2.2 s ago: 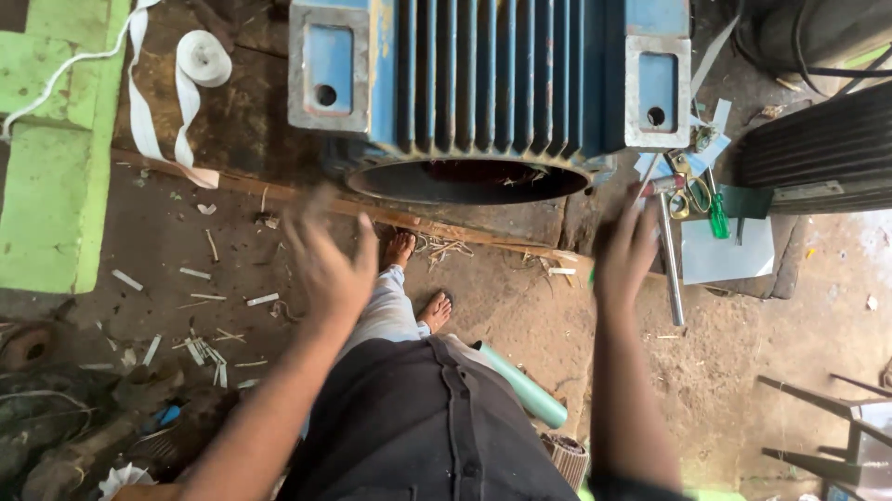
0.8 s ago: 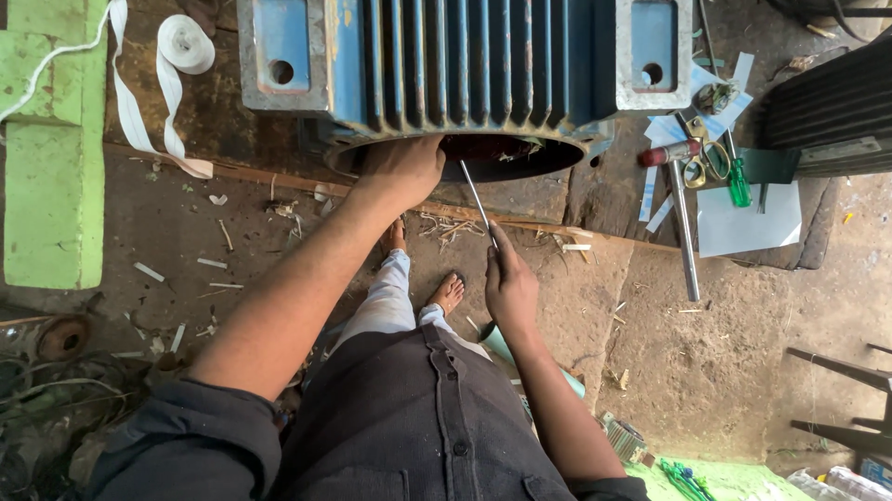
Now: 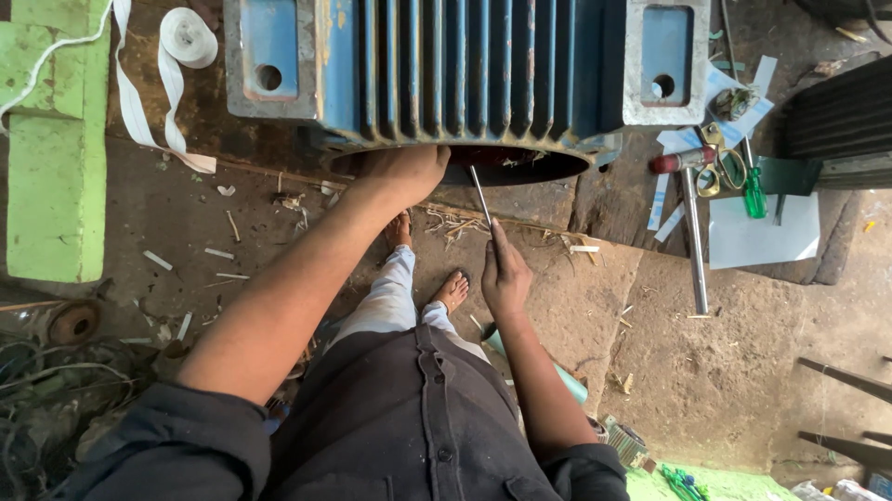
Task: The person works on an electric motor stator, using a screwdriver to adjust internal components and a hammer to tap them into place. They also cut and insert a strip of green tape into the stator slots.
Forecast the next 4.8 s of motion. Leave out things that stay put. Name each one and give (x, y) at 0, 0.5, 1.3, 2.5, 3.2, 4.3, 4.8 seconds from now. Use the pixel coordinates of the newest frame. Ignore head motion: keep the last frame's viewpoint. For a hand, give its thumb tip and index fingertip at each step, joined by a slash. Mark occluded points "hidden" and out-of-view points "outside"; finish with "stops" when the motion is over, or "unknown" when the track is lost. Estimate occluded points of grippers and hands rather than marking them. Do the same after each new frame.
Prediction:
long green-handled screwdriver: (489, 223) (474, 218) (481, 227) (480, 238) (486, 236) (468, 247) (490, 255)
left hand: (446, 148)/(430, 156) (417, 164)/(447, 132) (451, 176)/(459, 136) (449, 176)/(453, 143) (435, 165)/(457, 139) (459, 169)/(457, 146) (471, 169)/(464, 142)
right hand: (491, 239)/(496, 213) (473, 230)/(474, 201) (481, 246)/(482, 214) (478, 252)/(483, 218) (486, 250)/(489, 219) (472, 257)/(475, 224) (496, 266)/(493, 226)

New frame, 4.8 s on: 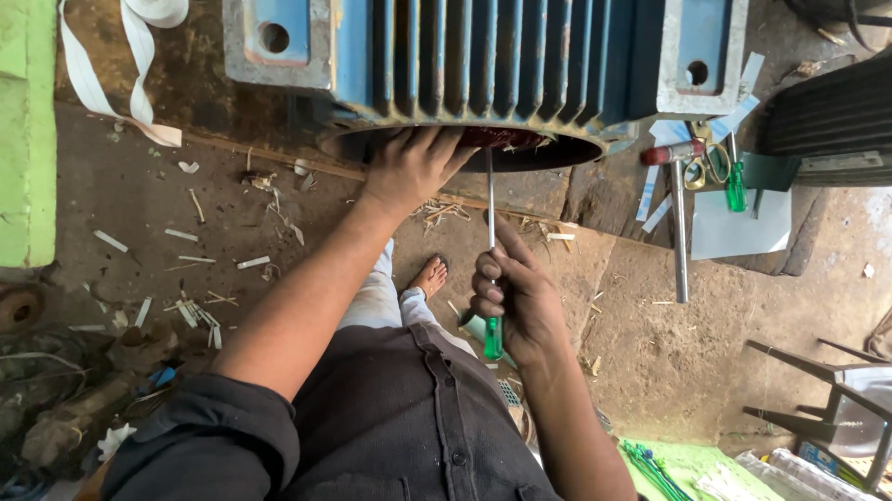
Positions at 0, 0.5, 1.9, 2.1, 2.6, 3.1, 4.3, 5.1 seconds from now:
long green-handled screwdriver: (492, 244) (526, 277) (605, 204) stops
roll of white cotton tape: (159, 10) (159, 10) (159, 10) (165, 126) (201, 175) (243, 159) (242, 152) (234, 152)
left hand: (468, 154)/(463, 125) (482, 157)/(468, 128) outside (188, 260)/(179, 239) (424, 303)/(434, 280) (461, 188)/(466, 170) (470, 152)/(466, 151) (424, 200)/(445, 200)
right hand: (498, 255)/(492, 214) (532, 319)/(531, 274) (454, 270)/(451, 249) (386, 298)/(377, 260) (420, 314)/(431, 264) (488, 226)/(498, 211) (477, 134)/(477, 120) (443, 205)/(437, 198)

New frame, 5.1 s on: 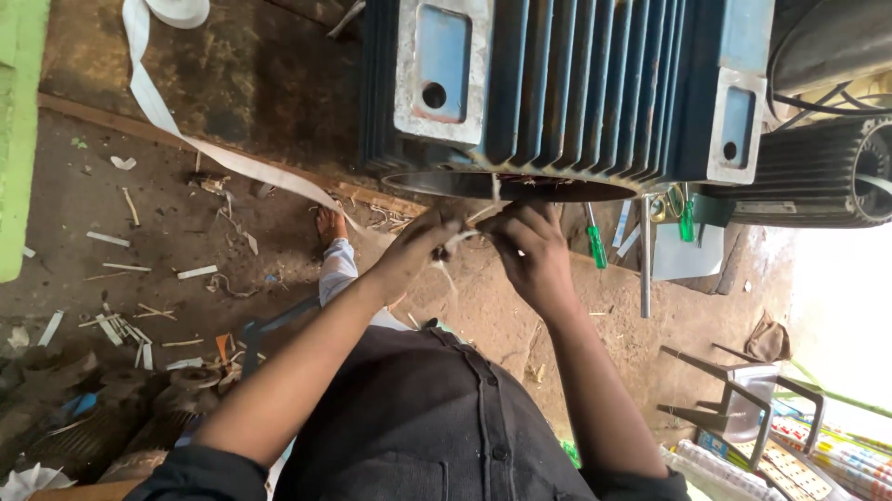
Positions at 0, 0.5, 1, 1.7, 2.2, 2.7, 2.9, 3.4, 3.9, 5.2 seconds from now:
roll of white cotton tape: (244, 166) (256, 173) (272, 183) (280, 183) (278, 179) (285, 179) (279, 182) (287, 181) (323, 181) (267, 169)
left hand: (458, 229)/(471, 228) (487, 203)/(487, 187) (501, 202)/(497, 178) (498, 194)/(482, 172) (497, 187)/(490, 176) (488, 230)/(477, 226) (487, 197)/(472, 188) (508, 174)/(484, 151) (498, 153)/(497, 137) (475, 222)/(476, 209)
right hand: (490, 238)/(487, 231) (520, 186)/(524, 169) (511, 165)/(519, 150) (487, 158)/(503, 126) (507, 158)/(506, 139) (500, 209)/(472, 199) (482, 240)/(477, 236) (518, 248)/(510, 258) (486, 270)/(497, 274) (487, 204)/(492, 195)

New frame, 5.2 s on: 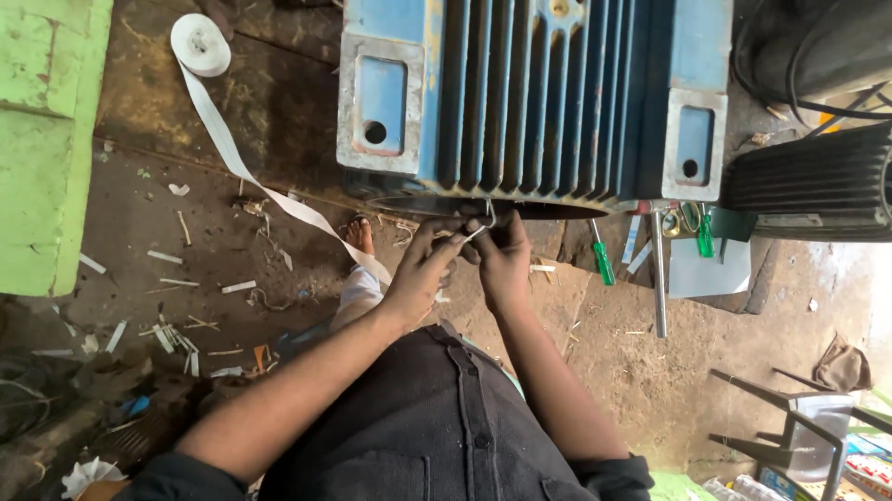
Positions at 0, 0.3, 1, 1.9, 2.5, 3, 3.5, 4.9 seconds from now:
roll of white cotton tape: (272, 195) (273, 188) (274, 193) (266, 191) (281, 201) (277, 204) (261, 191) (242, 186)
brass-handled scissors: (679, 220) (679, 220) (679, 220) (679, 220) (613, 315) (497, 259) (490, 257) (579, 235)
left hand: (458, 241)/(462, 228) (461, 226)/(474, 228) (461, 216)/(442, 221) (461, 226)/(448, 216) (479, 216)/(477, 216) (447, 237)/(437, 229) (396, 239)/(388, 224) (295, 289)/(288, 277)
right hand: (476, 223)/(481, 214) (484, 238)/(493, 226) (539, 219)/(539, 237) (676, 216)/(696, 211) (608, 350)/(600, 343) (535, 280)/(486, 301) (498, 302)/(488, 299) (796, 233)/(801, 239)

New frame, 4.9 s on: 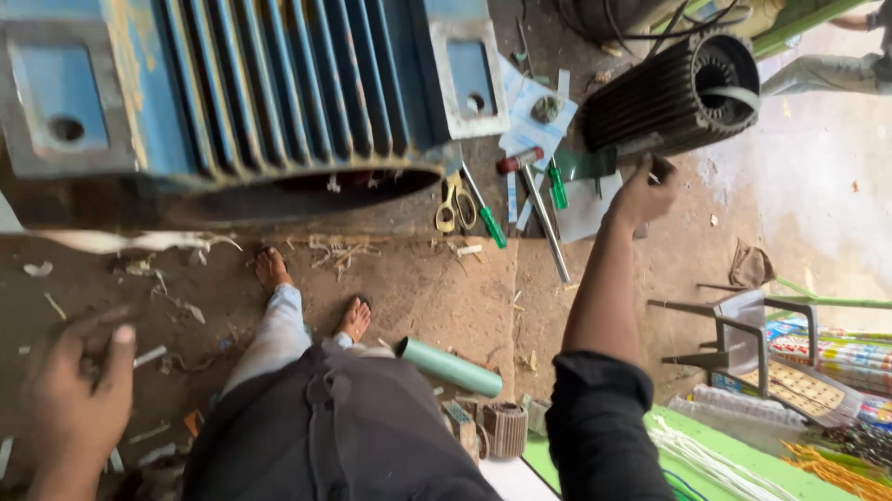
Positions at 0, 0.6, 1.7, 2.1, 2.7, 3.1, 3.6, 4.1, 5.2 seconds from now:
brass-handled scissors: (454, 198) (454, 198) (454, 198) (454, 198) (454, 198) (454, 198) (454, 198) (454, 198) (498, 381)
green insulation strip: (602, 163) (646, 118) (335, 187) (323, 188) (315, 187) (315, 186) (323, 189) (288, 254) (434, 340)
left hand: (134, 333)/(124, 323) (225, 325)/(218, 302) (325, 202)/(334, 202) (334, 188)/(337, 185) (337, 188)/(339, 186) (341, 186)/(345, 186) (309, 181)/(329, 175) (276, 262)/(266, 245) (449, 328)/(441, 312)
right hand: (641, 147)/(648, 152) (684, 139)/(691, 135) (377, 186)/(384, 177) (369, 168)/(379, 154) (366, 166)/(379, 172) (363, 166)/(375, 166) (367, 162)/(379, 164) (381, 284)/(384, 268) (505, 448)/(501, 407)

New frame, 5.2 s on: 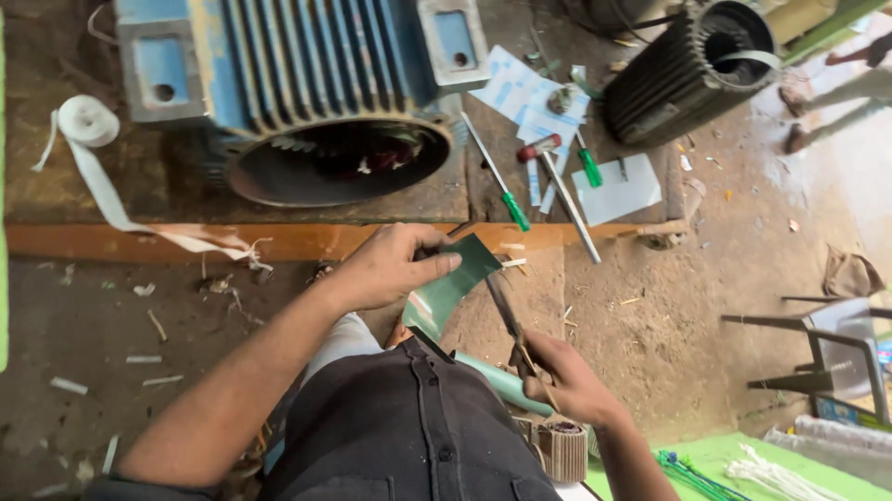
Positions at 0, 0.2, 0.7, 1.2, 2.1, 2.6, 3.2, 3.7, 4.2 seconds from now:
brass-handled scissors: (517, 334) (515, 327) (517, 320) (537, 317) (572, 279) (482, 331) (471, 306) (507, 262) (520, 191)
green insulation strip: (449, 285) (455, 297) (465, 298) (472, 298) (503, 270) (472, 206) (467, 188) (491, 232) (419, 265)
left hand: (456, 263)/(452, 257) (467, 275)/(464, 268) (478, 278)/(477, 264) (499, 270)/(496, 259) (493, 253)/(541, 246) (467, 185)/(456, 187) (462, 168)/(449, 167) (486, 211)/(479, 206) (420, 284)/(414, 245)
right hand: (520, 387)/(522, 361) (515, 385)/(535, 364) (520, 378)/(537, 368) (526, 361)/(530, 359) (522, 324)/(516, 306) (482, 397)/(454, 360) (449, 363)/(454, 362) (476, 314)/(467, 310) (510, 186)/(498, 202)

